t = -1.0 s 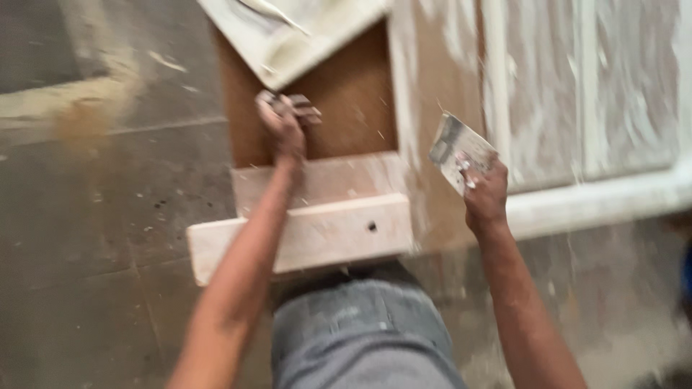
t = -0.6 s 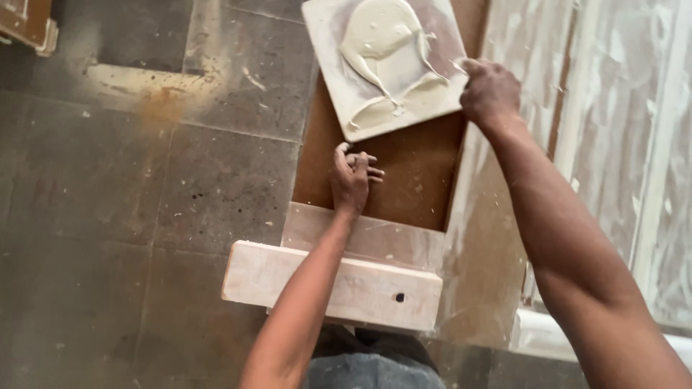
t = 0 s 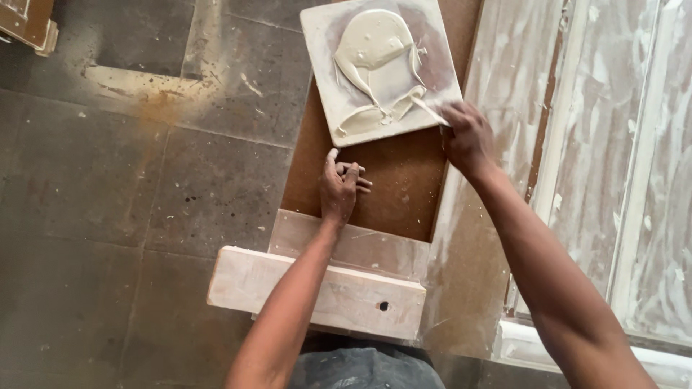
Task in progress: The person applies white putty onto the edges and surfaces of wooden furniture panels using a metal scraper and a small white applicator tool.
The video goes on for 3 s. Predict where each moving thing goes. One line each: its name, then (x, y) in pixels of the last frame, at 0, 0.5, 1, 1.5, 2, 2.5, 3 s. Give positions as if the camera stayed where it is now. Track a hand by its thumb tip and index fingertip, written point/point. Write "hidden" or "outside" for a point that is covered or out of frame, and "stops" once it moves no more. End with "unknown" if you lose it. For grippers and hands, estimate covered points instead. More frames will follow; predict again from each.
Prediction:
metal putty scraper: (431, 110) (418, 143) (462, 184) (390, 99) (434, 128) (450, 279) (455, 356)
left hand: (354, 164)/(340, 147) (353, 165)/(337, 144) (345, 147)/(330, 131) (294, 121)/(299, 115) (358, 154)/(354, 150) (432, 252)/(431, 248) (451, 330)/(450, 327)
right hand: (444, 119)/(433, 111) (442, 149)/(422, 145) (470, 193)/(470, 178) (398, 104)/(385, 96) (427, 149)/(426, 132) (485, 323)/(504, 298) outside

